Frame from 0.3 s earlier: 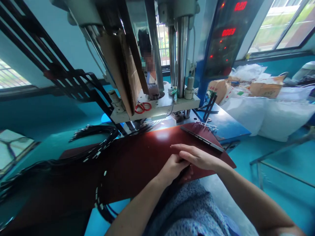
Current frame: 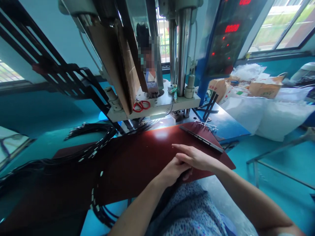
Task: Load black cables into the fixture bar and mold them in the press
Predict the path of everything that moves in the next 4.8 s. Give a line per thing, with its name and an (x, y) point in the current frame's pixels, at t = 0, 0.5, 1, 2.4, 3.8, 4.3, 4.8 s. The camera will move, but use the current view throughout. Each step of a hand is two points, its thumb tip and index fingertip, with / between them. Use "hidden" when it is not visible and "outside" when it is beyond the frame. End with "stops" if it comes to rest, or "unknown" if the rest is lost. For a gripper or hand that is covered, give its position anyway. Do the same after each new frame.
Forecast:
long dark fixture bar: (202, 139) (193, 138) (180, 144) (179, 145) stops
bundle of black cables: (179, 177) (172, 163) (176, 164) (173, 164) (171, 165) stops
left hand: (194, 162)/(192, 170) (184, 155)/(180, 157) (186, 157)/(185, 161) (183, 152)/(181, 157) (175, 146)/(175, 150) (178, 147)/(176, 151) (177, 145)/(177, 150)
right hand: (177, 153)/(171, 145) (202, 153)/(202, 153) (186, 148)/(180, 145) (185, 151)/(182, 143) (184, 151)/(181, 144) (186, 151)/(182, 144) (183, 152)/(180, 144)

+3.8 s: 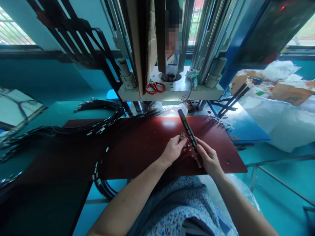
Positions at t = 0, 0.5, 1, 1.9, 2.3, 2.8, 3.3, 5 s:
bundle of black cables: (179, 156) (180, 157) (179, 158) (180, 157) (180, 157) (179, 158) (179, 159) (174, 149)
bundle of black cables: (150, 114) (150, 114) (150, 114) (150, 114) (150, 114) (150, 114) (150, 114) (154, 109)
left hand: (186, 138)/(185, 142) (191, 139)/(187, 144) (190, 138)/(188, 142) (185, 135)/(180, 138) (174, 127)/(173, 131) (179, 129)/(177, 136) (179, 129)/(178, 134) (162, 117)/(159, 110)

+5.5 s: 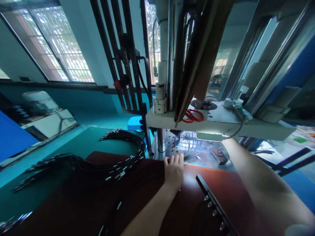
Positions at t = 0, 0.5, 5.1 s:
long dark fixture bar: hidden (198, 145) (247, 202)
bundle of black cables: (198, 215) (198, 215) (193, 168)
bundle of black cables: (182, 157) (205, 186) hidden
left hand: (179, 164)/(183, 155) (213, 201)/(210, 204) (206, 166)/(202, 169)

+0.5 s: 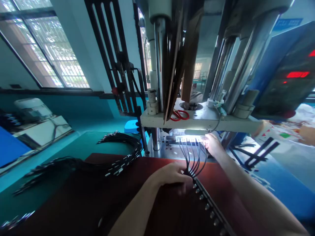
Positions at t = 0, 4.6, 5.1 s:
long dark fixture bar: (187, 140) (221, 180) (221, 180)
bundle of black cables: (194, 211) (186, 163) (186, 170)
left hand: (196, 182)/(196, 187) (193, 157)/(191, 160) (180, 147)/(181, 143)

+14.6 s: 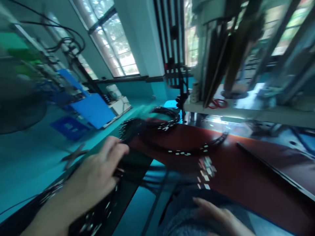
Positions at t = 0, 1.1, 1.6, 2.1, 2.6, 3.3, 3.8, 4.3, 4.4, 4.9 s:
long dark fixture bar: (273, 170) (273, 170) (273, 170) (289, 178) (299, 170) (294, 164) (297, 167) (287, 164) (284, 163) (300, 167)
bundle of black cables: (160, 176) (264, 181) (259, 178) (256, 177) (257, 178) (257, 177) (260, 174) (258, 173) (256, 172) (260, 171)
left hand: (110, 166)/(126, 154) (282, 196)/(279, 201) (294, 191)/(281, 187) (286, 184)/(274, 183) (277, 189)/(275, 192) (284, 188)/(273, 190) (285, 182)/(276, 182) (282, 182)/(274, 182) (279, 180)/(273, 181) (280, 173)/(268, 174)
right hand: (208, 235)/(200, 203) (303, 175)/(278, 164) (300, 179)/(286, 168) outside (304, 189)/(284, 192) (296, 182)/(280, 189) (302, 186)/(286, 174) (294, 182)/(278, 172) (289, 180)/(276, 170) (302, 189)/(290, 177)

